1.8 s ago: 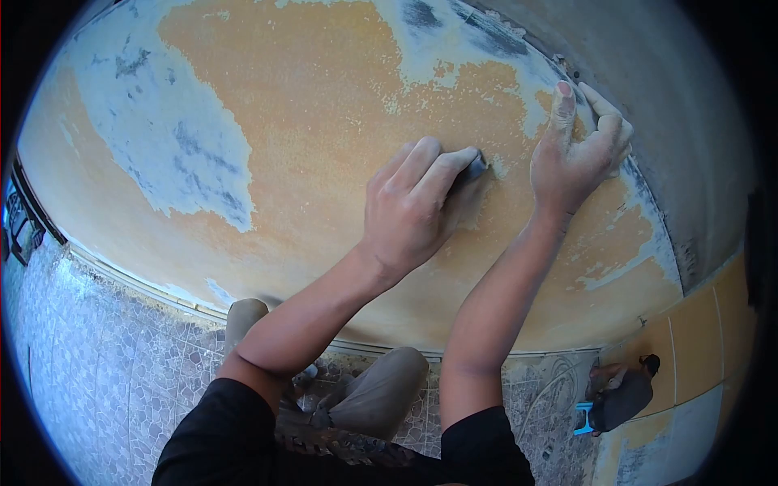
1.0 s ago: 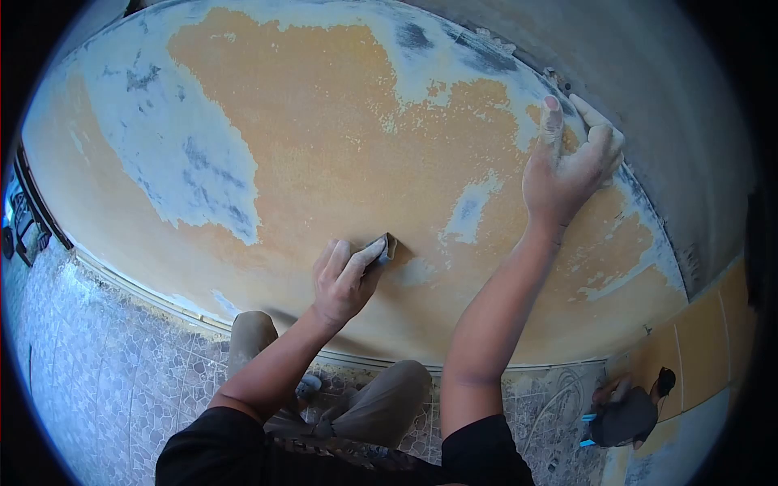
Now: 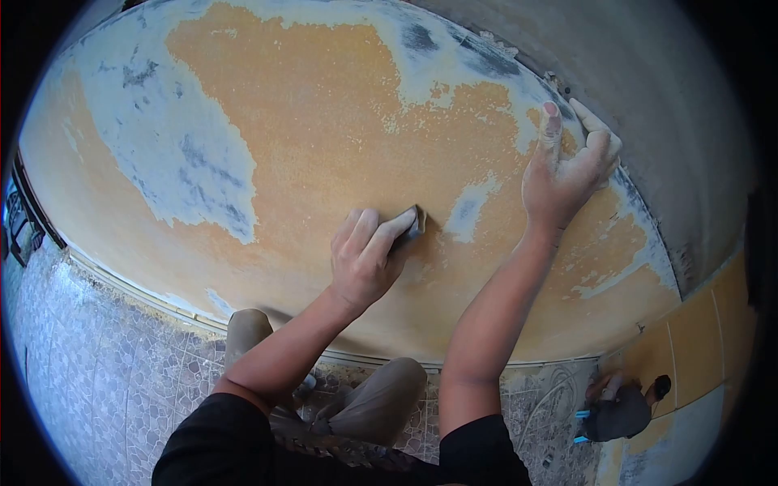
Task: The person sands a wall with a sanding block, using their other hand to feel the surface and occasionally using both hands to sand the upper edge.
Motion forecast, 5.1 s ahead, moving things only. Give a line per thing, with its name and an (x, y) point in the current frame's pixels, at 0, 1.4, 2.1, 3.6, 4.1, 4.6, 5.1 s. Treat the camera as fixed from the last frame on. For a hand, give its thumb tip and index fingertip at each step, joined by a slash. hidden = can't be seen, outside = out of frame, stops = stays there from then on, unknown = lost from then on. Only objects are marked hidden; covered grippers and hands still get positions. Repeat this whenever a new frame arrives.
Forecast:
sanding block wrapped in gray sandpaper: (408, 227) (393, 229) (401, 225) (419, 195) (422, 205) (417, 209) (416, 217)
left hand: (406, 227)/(405, 209) (370, 234)/(382, 207) (388, 237)/(403, 208) (403, 219)/(415, 186) (399, 221)/(414, 196) (393, 223)/(409, 195) (400, 233)/(410, 204)

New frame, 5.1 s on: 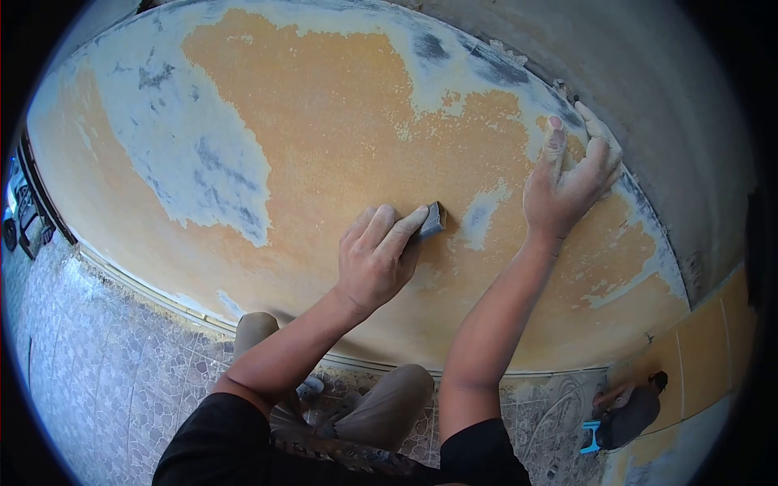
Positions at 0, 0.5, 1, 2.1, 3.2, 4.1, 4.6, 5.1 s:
sanding block wrapped in gray sandpaper: (428, 224) (429, 230) (429, 236) (393, 254) (419, 226) (400, 250) (395, 247) (391, 255)
left hand: (412, 239)/(422, 210) (411, 243)/(424, 216) (414, 244)/(426, 219) (385, 257)/(397, 234) (409, 241)/(420, 212) (391, 255)/(400, 233) (390, 253)/(400, 228) (387, 262)/(394, 239)

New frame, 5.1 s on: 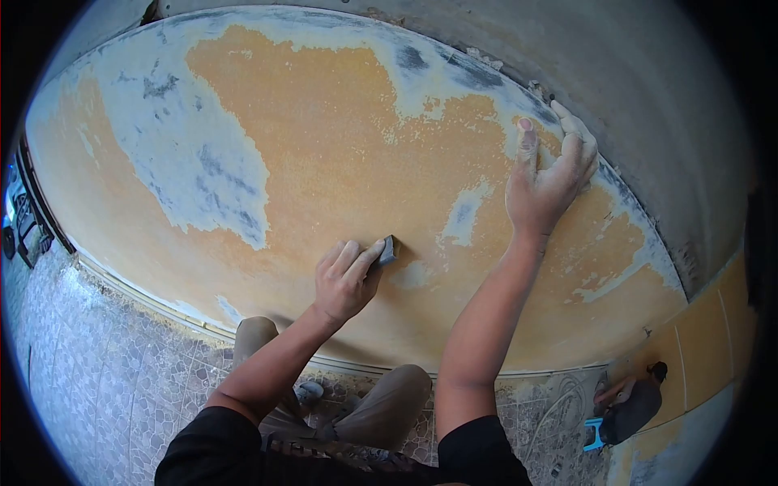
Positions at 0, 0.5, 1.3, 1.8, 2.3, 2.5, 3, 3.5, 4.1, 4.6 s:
sanding block wrapped in gray sandpaper: (383, 254) (401, 245) (452, 238) (443, 241) (455, 221) (398, 265) (392, 260) (393, 262) (396, 233) (376, 248)
left hand: (380, 261)/(385, 237) (396, 253)/(404, 228) (431, 248)/(447, 228) (423, 254)/(437, 230) (433, 240)/(446, 216) (393, 268)/(404, 250) (386, 261)/(396, 244) (388, 265)/(397, 244) (389, 241)/(398, 219) (368, 254)/(374, 236)

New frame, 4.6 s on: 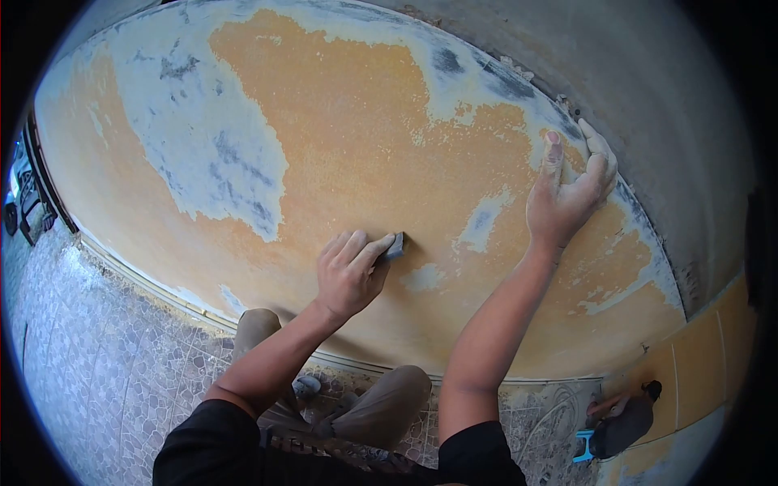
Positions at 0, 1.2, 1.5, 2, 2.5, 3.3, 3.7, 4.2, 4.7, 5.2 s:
sanding block wrapped in gray sandpaper: (391, 248) (448, 209) (375, 266) (379, 294) (406, 313) (451, 254) (447, 262) (448, 262) (439, 250) (472, 220)
left hand: (382, 253)/(390, 236) (424, 223)/(441, 201) (373, 271)/(379, 254) (391, 277)/(393, 269) (416, 330)/(416, 274) (500, 94)/(498, 58) (499, 91)/(498, 51) (495, 85)/(494, 53) (499, 96)/(503, 65) (495, 95)/(498, 64)
right hand: (548, 134)/(580, 126) (553, 134)/(583, 126) (551, 133)/(580, 126) (449, 267)/(451, 234) (442, 297)/(418, 286) (431, 245)/(448, 246) (430, 264)/(449, 260) (430, 259)/(453, 254) (418, 247)/(444, 244) (449, 217)/(482, 211)

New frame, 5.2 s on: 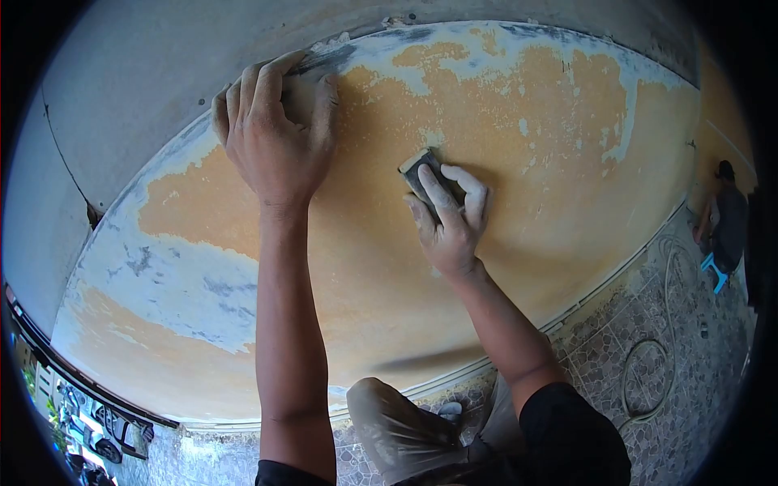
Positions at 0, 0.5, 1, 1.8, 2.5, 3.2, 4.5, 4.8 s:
sanding block wrapped in gray sandpaper: (427, 181) (429, 232) (422, 216) (428, 255) (384, 266) (413, 266) (410, 296) (527, 234)
left hand: (326, 80)/(302, 61) (328, 88)/(300, 54) (344, 171)/(294, 124) (386, 347)/(358, 334) stops
right hand: (409, 196)/(423, 167) (412, 249)/(422, 229) (403, 236)/(426, 200) (416, 271)/(432, 240) (382, 278)/(394, 250) (401, 281)/(414, 254) (411, 301)/(418, 279) (509, 235)/(530, 225)

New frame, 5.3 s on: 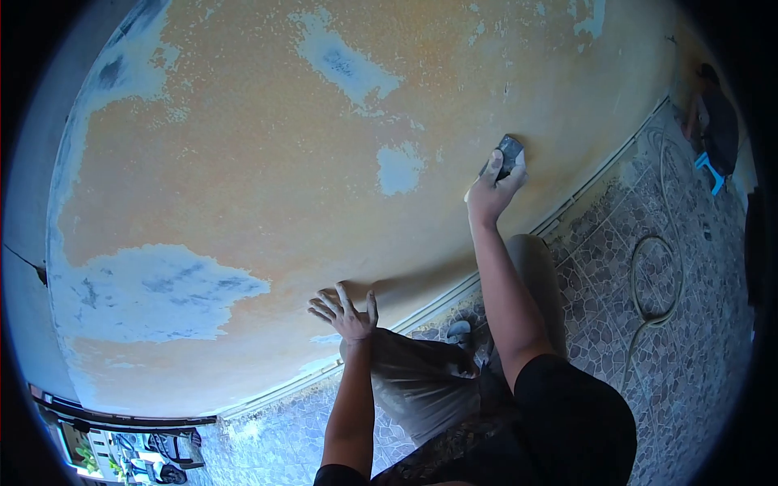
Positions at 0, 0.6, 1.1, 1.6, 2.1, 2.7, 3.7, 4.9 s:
sanding block wrapped in gray sandpaper: (506, 158) (465, 211) (465, 201) (448, 214) (407, 219) (414, 234) (503, 172) (412, 236)
left hand: (369, 292)/(335, 282) (368, 293)/(335, 283) (354, 270)/(292, 261) (349, 248)/(257, 242) (340, 269)/(289, 250) (343, 282)/(298, 258) (319, 295)/(276, 283) (353, 241)/(269, 228)
right hand: (474, 161)/(502, 151) (450, 216)/(475, 196) (452, 207)/(478, 187) (443, 216)/(465, 193) (410, 223)/(428, 191) (418, 241)/(426, 218) (476, 182)/(503, 165) (418, 239)/(429, 214)

